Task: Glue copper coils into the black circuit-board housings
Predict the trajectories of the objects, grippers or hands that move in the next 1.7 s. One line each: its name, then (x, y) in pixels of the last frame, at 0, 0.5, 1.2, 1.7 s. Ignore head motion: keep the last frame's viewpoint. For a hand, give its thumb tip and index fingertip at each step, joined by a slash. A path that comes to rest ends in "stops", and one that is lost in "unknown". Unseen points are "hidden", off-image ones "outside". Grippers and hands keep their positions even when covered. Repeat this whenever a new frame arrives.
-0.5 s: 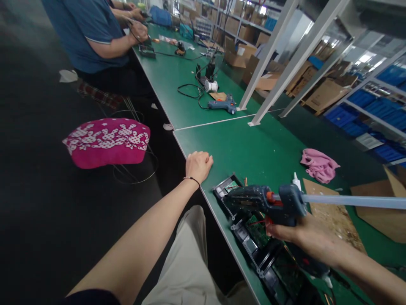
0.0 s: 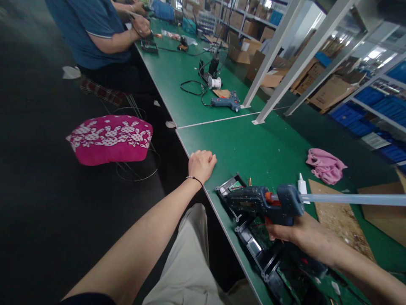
dark blue hot glue gun: (273, 208) (274, 207) (349, 257) (318, 271)
right hand: (274, 231)/(275, 232) (277, 228)/(276, 226) (335, 282)/(321, 278) outside/(315, 304)

